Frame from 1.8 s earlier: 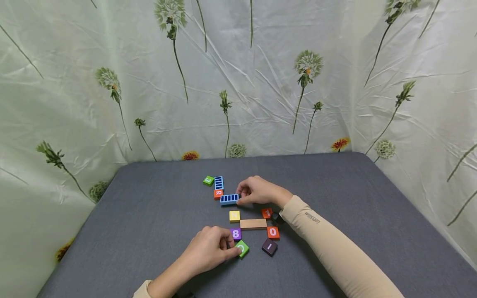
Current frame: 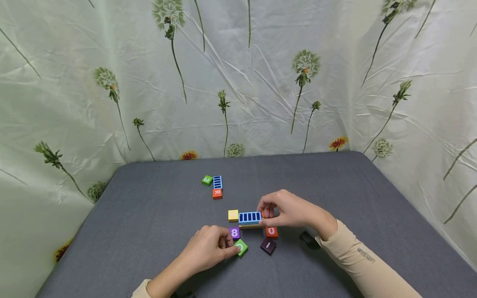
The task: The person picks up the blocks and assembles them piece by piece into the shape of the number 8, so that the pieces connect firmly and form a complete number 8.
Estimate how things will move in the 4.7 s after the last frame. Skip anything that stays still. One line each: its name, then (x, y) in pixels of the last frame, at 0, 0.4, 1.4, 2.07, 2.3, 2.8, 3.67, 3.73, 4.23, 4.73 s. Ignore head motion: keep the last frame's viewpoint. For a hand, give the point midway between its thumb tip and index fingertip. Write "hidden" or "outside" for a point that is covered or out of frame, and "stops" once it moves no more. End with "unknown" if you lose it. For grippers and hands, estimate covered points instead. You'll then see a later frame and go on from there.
blue ladder-pattern block: (250, 218) (253, 232) (255, 263) (254, 266) (255, 265) (255, 263) (255, 260) stops
right hand: (258, 222) (262, 236) (264, 267) (266, 269) (265, 269) (262, 267) (258, 263) stops

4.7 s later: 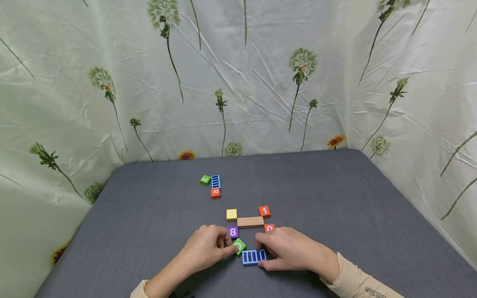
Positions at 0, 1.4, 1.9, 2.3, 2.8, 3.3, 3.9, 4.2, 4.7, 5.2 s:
left hand: (231, 252) (230, 252) (230, 252) (230, 252) (230, 252) (230, 252) (230, 252) (230, 251) (223, 238) (206, 206)
right hand: (257, 261) (257, 256) (268, 217) stops

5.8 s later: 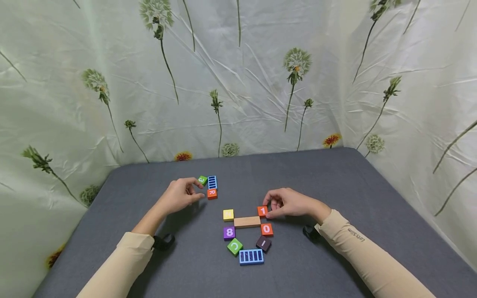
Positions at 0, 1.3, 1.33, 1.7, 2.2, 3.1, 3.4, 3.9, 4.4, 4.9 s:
orange letter R tile: (212, 194) (213, 199) (213, 199) (214, 200) (216, 199) (231, 201) stops
left hand: (200, 194) (207, 202) (208, 202) (211, 200) (212, 201) (226, 202) stops

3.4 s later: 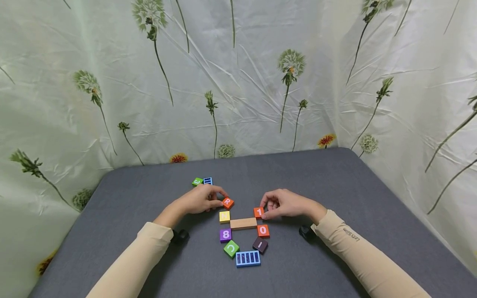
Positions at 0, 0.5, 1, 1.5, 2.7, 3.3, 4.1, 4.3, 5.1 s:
left hand: (223, 203) (224, 204) (224, 205) (224, 206) (222, 210) (222, 214) stops
right hand: (261, 215) (261, 215) (261, 215) (261, 215) (261, 214) (260, 214) (240, 194) (231, 188) (201, 181)

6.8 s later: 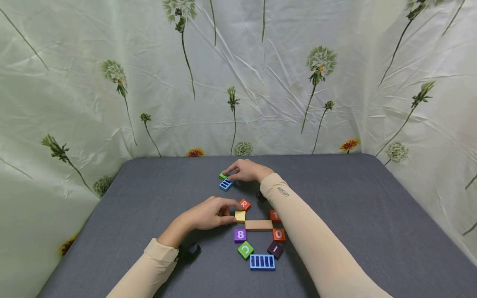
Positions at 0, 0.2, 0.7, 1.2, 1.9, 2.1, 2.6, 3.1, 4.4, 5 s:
green number 3 tile: (224, 175) (228, 175) (229, 175) (234, 176) (242, 176) (244, 177) (249, 181) (249, 183) (257, 185) (265, 191)
right hand: (223, 178) (228, 176) (228, 175) (233, 177) (242, 179) (244, 180) (250, 184) (248, 183) (258, 187) (266, 191)

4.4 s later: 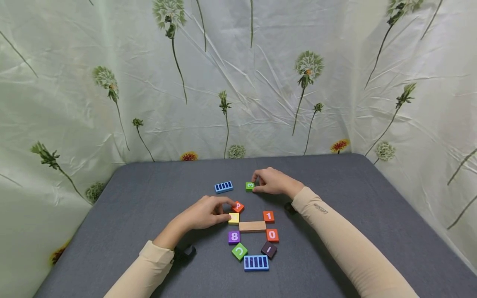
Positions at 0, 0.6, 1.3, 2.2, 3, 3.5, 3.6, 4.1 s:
green number 3 tile: (250, 186) (258, 192) (261, 200) (262, 204) stops
right hand: (251, 188) (258, 193) (261, 201) (262, 204) stops

